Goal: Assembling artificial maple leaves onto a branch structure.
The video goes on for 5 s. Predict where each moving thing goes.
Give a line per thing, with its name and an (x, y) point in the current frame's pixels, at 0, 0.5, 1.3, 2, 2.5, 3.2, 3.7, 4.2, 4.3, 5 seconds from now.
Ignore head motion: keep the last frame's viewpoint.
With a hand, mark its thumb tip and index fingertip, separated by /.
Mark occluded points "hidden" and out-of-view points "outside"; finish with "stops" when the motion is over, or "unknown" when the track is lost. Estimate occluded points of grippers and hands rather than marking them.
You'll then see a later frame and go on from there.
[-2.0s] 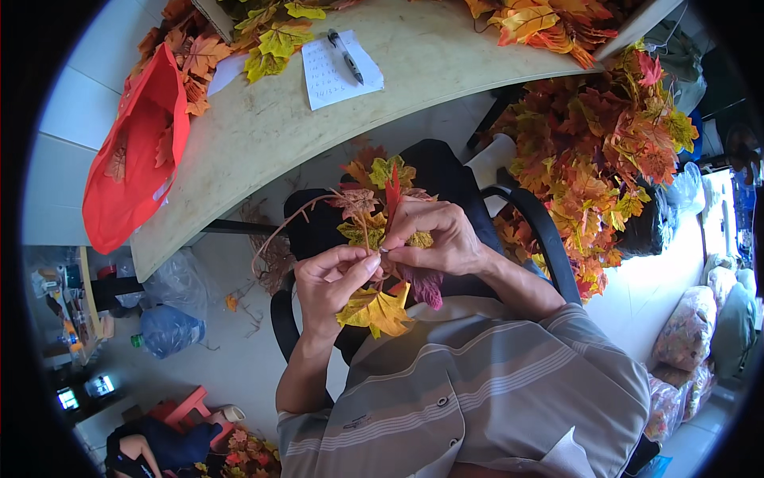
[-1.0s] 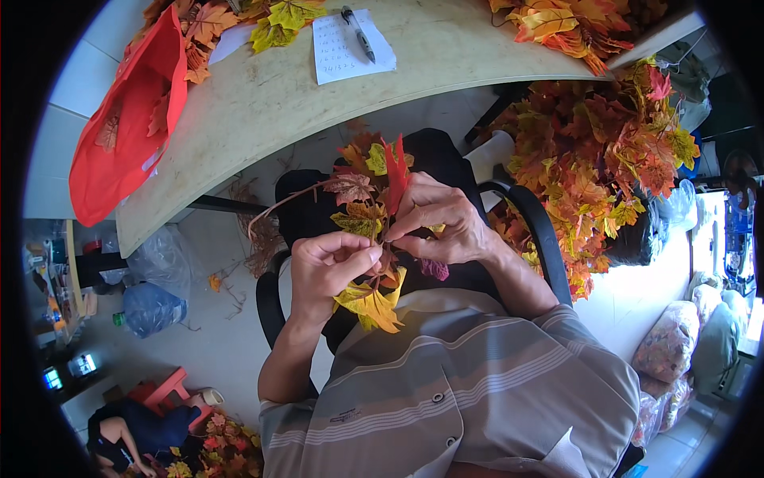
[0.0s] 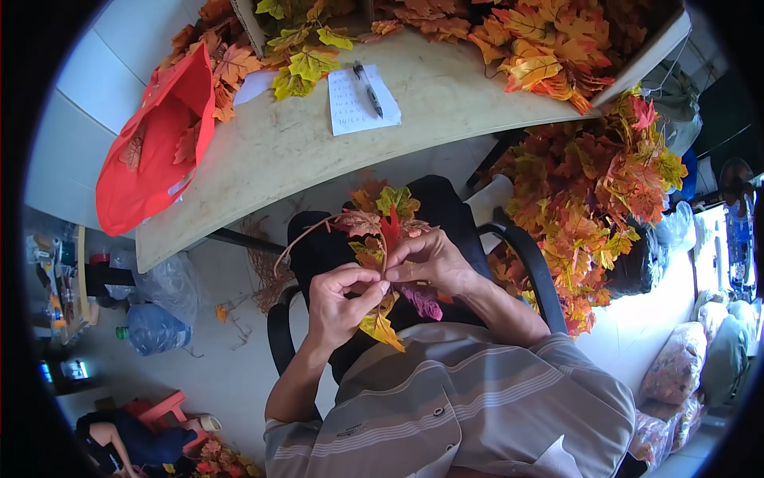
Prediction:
left hand: (383, 287)/(381, 279) (374, 279)/(376, 276) (377, 280)/(379, 276) (377, 282)/(376, 274) (376, 276)/(377, 269) (375, 273)/(375, 260) (381, 279)/(379, 261) (378, 269)/(374, 260) (383, 273)/(377, 262) (368, 295)/(373, 289)

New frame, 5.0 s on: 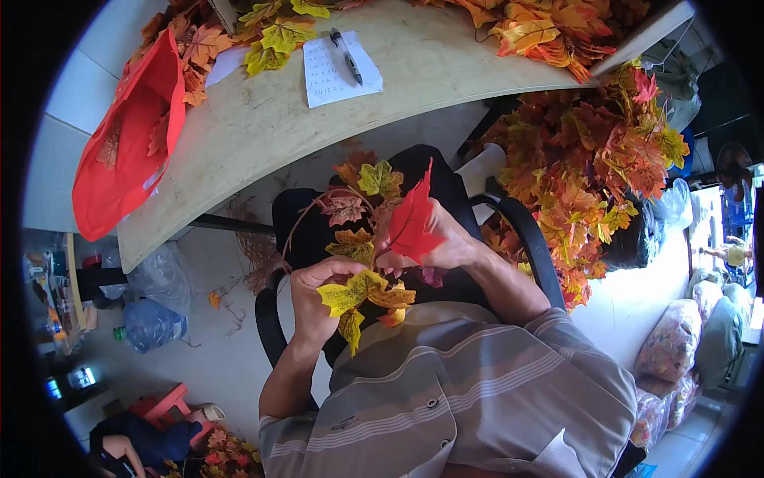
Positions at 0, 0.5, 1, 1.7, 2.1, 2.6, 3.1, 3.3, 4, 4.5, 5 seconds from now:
artificial maple leaf branch: (364, 245) (367, 242) (386, 220) (383, 241) (383, 224) (386, 222) (379, 220) (367, 222) (370, 230) (372, 234) (375, 236)
orange-yellow maple leaf sprig: (525, 31) (525, 31) (525, 31) (525, 31) (525, 31) (535, 34) (505, 10) (391, 133) (344, 201) (353, 197) (355, 192)
left hand: (356, 277)/(360, 270) (357, 268)/(365, 259) (373, 244)/(387, 239) (361, 251)/(371, 248) (361, 227)/(368, 221) (367, 224)/(377, 229) (354, 221)/(374, 211) (356, 222)/(372, 214) (372, 247)/(385, 243) stops
right hand: (385, 261)/(386, 251) (387, 272)/(387, 258) (398, 266)/(396, 256) (390, 249)/(387, 238) (570, 51)/(564, 54) (573, 23)/(572, 22) (546, 38)/(532, 25) (402, 180)/(401, 169) (397, 231)/(390, 221) stops

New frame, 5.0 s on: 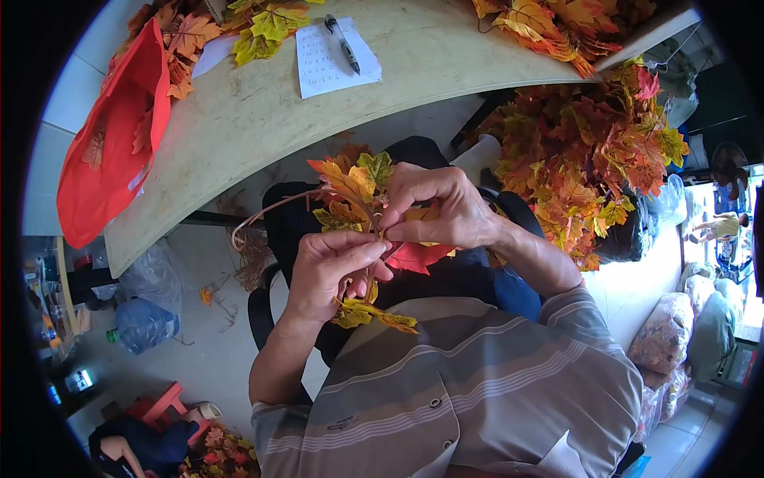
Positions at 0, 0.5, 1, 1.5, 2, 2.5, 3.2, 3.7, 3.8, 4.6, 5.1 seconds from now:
artificial maple leaf branch: (372, 237) (372, 235) (359, 224) (355, 219) (361, 208) (357, 207) (356, 215) (364, 211) (361, 209) (348, 203) (326, 219)
orange-yellow maple leaf sprig: (351, 189) (353, 186) (433, 213) (425, 222) (419, 228) (412, 227) (376, 267) (426, 218) (416, 228) (404, 224) (363, 261)
left hand: (372, 244)/(386, 244) (371, 245)/(385, 242) (376, 249)/(383, 244) (378, 248)/(381, 242) (379, 250)/(382, 234) (371, 244)/(371, 231) (369, 254)/(368, 231) (355, 221)/(360, 202) (352, 219)/(355, 202) (326, 212)/(340, 194) (294, 200)/(305, 193)
right hand: (394, 237)/(390, 226) (397, 237)/(393, 227) (395, 244)/(397, 230) (396, 243)/(394, 228) (392, 242)/(397, 226) (391, 241)/(391, 224) (386, 241)/(382, 227) (392, 237)/(389, 219) (385, 241)/(386, 228) (376, 242)/(371, 229) outside

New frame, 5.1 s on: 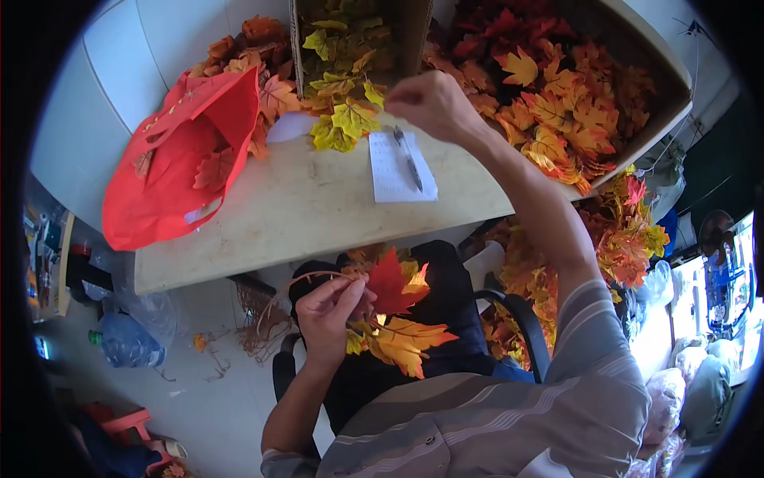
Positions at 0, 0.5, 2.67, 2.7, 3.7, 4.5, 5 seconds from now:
artificial maple leaf branch: (382, 305) (378, 299) (414, 329) (414, 330) (414, 332) (414, 330) (412, 325)
orange-yellow maple leaf sprig: (408, 342) (405, 334) (427, 380) (427, 381) (435, 377) stops
yellow-green maple leaf sprig: hidden (366, 83) (383, 275) (383, 275) (385, 278) (401, 271) (402, 277)
left hand: (357, 285)/(365, 280) (352, 285)/(359, 279) (403, 320)/(412, 319) (403, 320)/(411, 319) (405, 319)/(413, 320) (409, 321)/(412, 322) (404, 324)/(409, 321)
right hand: (394, 104)/(393, 100) (362, 76)/(361, 83) (422, 317)/(419, 305) (423, 317)/(419, 305) (424, 312)/(421, 304) (428, 313)/(422, 305) (426, 319)/(425, 307)

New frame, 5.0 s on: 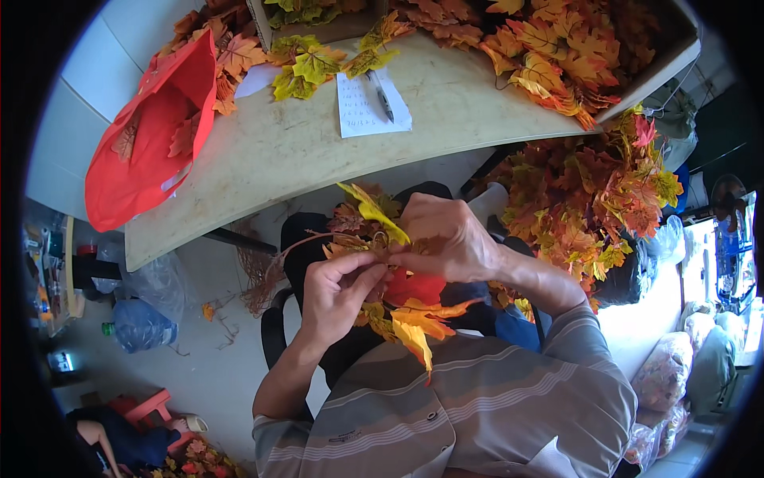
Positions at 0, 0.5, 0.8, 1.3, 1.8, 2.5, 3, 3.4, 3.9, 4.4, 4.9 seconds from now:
artificial maple leaf branch: (388, 269) (392, 270) (392, 273) (394, 273) (395, 268) (387, 263) (374, 237) (366, 227) (394, 207) (381, 204) (370, 235)
orange-yellow maple leaf sprig: (421, 325) (426, 319) (429, 317) (426, 321) (428, 326) (415, 302) (391, 306) (361, 288) (364, 292) (368, 296) (371, 299)
yellow-green maple leaf sprig: (375, 215) (369, 234) (360, 245) (371, 233) (395, 223) (385, 229) (364, 271) (343, 246) (404, 232) (395, 230) (351, 260)
left hand: (380, 268)/(387, 265) (385, 270)/(392, 267) (374, 282)/(382, 271) (378, 271)/(388, 262) (382, 265)/(389, 255) (366, 245)/(371, 232) (351, 239)/(357, 230) (340, 230)/(339, 214) (392, 197)/(390, 192) (377, 231)/(372, 208) (351, 255)/(352, 236)
right hand: (403, 261)/(400, 248) (408, 261)/(402, 253) (404, 260)/(402, 254) (403, 259)/(398, 254) (400, 266)/(398, 258) (404, 251)/(406, 240) (395, 271)/(393, 264) (393, 301)/(389, 291) (278, 370)/(289, 347) (327, 348)/(313, 319) (430, 11)/(442, 6)

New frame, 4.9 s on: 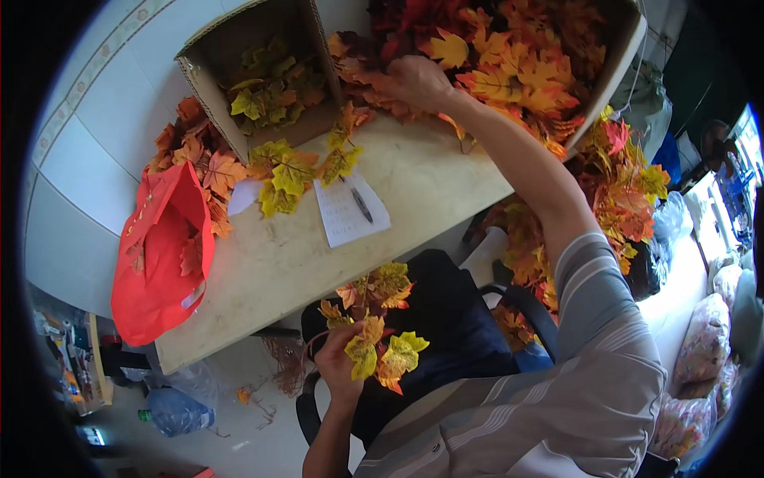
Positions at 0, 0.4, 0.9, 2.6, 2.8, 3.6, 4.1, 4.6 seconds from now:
artificial maple leaf branch: (377, 323) (371, 328) (373, 328) (360, 340) (359, 344) (379, 359) (378, 362) (377, 353)
orange-yellow maple leaf sprig: (389, 378) (385, 384) (385, 388) (361, 395) (363, 401) (371, 422) stops
yellow-green maple leaf sprig: (365, 348) (360, 352) (363, 353) (346, 355) (356, 363) (382, 395) (376, 382) (376, 383)
peach maple leaf sprig: (376, 84) (370, 87) (378, 81) (372, 156) (344, 267) (348, 315) (350, 319) (356, 355)
left hand: (364, 343)/(361, 327) (362, 348)/(357, 333) (364, 347)/(358, 332) (349, 348)/(343, 334) (359, 354)/(348, 344) (373, 363)/(367, 356) (372, 366)/(370, 355) (373, 367)/(373, 358)
right hand: (384, 88)/(395, 79) (396, 103)/(397, 98) (403, 89)/(404, 85) (411, 182)/(396, 177) (363, 291)/(344, 281) (383, 342)/(376, 342) (386, 347)/(379, 347) (392, 353)/(386, 350)

